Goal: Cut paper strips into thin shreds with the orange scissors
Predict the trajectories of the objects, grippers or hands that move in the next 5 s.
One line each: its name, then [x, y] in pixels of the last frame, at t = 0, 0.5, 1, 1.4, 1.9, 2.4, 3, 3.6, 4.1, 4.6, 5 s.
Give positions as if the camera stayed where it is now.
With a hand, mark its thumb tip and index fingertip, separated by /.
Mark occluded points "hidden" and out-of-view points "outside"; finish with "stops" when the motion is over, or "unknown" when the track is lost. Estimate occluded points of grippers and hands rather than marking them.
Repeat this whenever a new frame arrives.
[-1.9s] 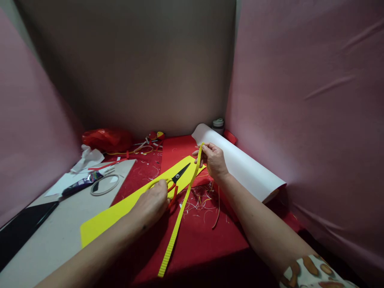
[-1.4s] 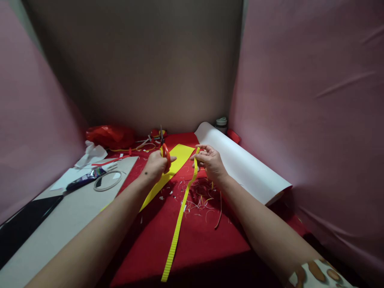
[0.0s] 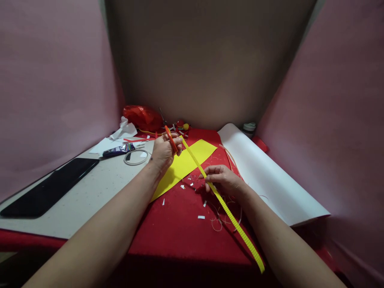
orange-handled scissors: [170, 136] [184, 147] [202, 165] [194, 160] [178, 149] [182, 143] [190, 148] [190, 146] [188, 147] [187, 145] [187, 149]
narrow yellow paper strip with white back: [215, 190] [214, 186] [215, 168] [219, 158] [219, 151] [226, 150] [233, 156] stops
left hand: [184, 140]/[177, 136] [197, 152]/[194, 154] [209, 176]/[198, 178] [194, 174]/[191, 170] [186, 159]/[182, 154] [192, 153]/[186, 149] [196, 158]/[194, 154] [202, 158]/[195, 154] [200, 156]/[193, 152] [198, 154]/[194, 150] [196, 155]/[192, 156]
right hand: [206, 180]/[202, 178] [212, 164]/[212, 164] [230, 152]/[234, 152] [238, 149]/[240, 148] [241, 148]/[243, 147] [241, 147]/[241, 146] [219, 156]/[218, 154] [221, 156]/[219, 154] [218, 159]/[217, 160] [223, 158]/[220, 151] [226, 156]/[222, 158]

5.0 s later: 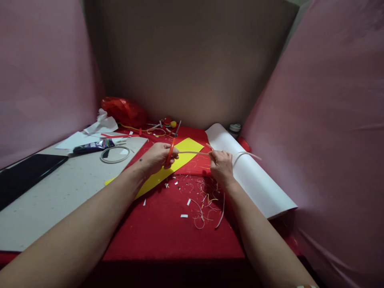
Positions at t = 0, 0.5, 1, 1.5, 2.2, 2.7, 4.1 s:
orange-handled scissors: [172, 147] [171, 148] [183, 156] [187, 157] [188, 154] [189, 156] [190, 165]
narrow yellow paper strip with white back: [216, 154] [216, 150] [209, 150] [203, 150] [210, 150] [214, 150] [214, 151]
left hand: [181, 154]/[177, 154] [180, 155]/[178, 156] [191, 166]/[190, 170] [192, 170]/[190, 171] [188, 167]/[186, 166] [189, 164]/[186, 167] [188, 172]/[183, 175]
right hand: [211, 156]/[207, 158] [204, 161]/[199, 160] [196, 160]/[198, 162] [195, 165]/[199, 164] [200, 162]/[205, 157] [204, 160]/[208, 154] [205, 160]/[209, 154]

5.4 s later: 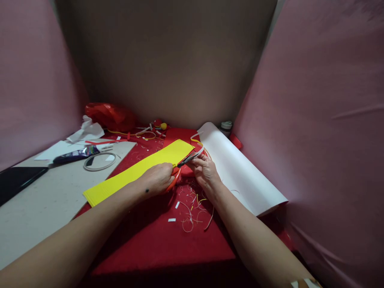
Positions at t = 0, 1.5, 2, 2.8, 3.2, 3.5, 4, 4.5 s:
left hand: [178, 173]/[173, 178] [177, 180]/[168, 188] [178, 179]/[170, 185] [176, 182]/[167, 189] [177, 181]/[169, 187] [178, 182]/[170, 187] [175, 179]/[169, 186] [179, 179]/[171, 186]

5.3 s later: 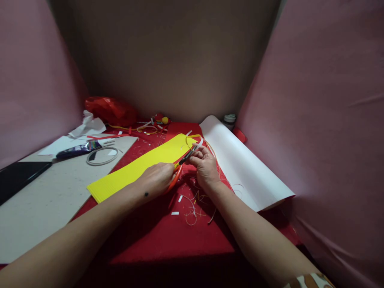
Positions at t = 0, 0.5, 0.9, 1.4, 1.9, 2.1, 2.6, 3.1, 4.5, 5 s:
orange-handled scissors: [179, 165] [181, 164] [172, 151] [171, 149] [166, 147] [168, 148] [172, 159] [174, 162] stops
left hand: [183, 175]/[173, 180] [184, 174]/[175, 180] [174, 161]/[170, 167] [185, 163]/[180, 159] [179, 158]/[176, 155] [181, 158]/[177, 155] [169, 168]/[163, 173] [171, 170]/[164, 172] [169, 173]/[161, 178] [170, 172]/[161, 178]
right hand: [189, 158]/[194, 146] [188, 159]/[193, 146] [194, 153]/[199, 142] [192, 155]/[198, 145] [189, 163]/[184, 153] [183, 157]/[182, 158] [189, 155]/[191, 154] [190, 156]/[194, 154] [191, 158]/[196, 155] [195, 154]/[198, 153]

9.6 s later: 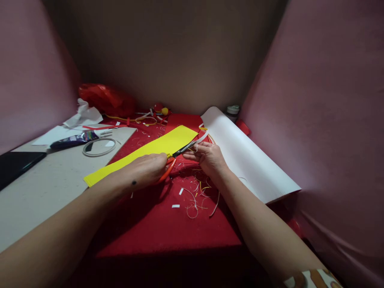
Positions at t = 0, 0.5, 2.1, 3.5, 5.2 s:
orange-handled scissors: [173, 156] [174, 156] [175, 156] [172, 148] [151, 147]
narrow yellow paper strip with white back: [204, 137] [204, 137] [204, 138] [213, 133] [196, 141]
left hand: [172, 165]/[163, 170] [172, 165]/[165, 171] [175, 167]/[166, 172] [177, 162]/[170, 159] [155, 159]/[148, 158]
right hand: [194, 147]/[197, 147] [193, 147]/[194, 147] [194, 146]/[195, 146] [208, 133]/[209, 134] [225, 132]/[223, 130]

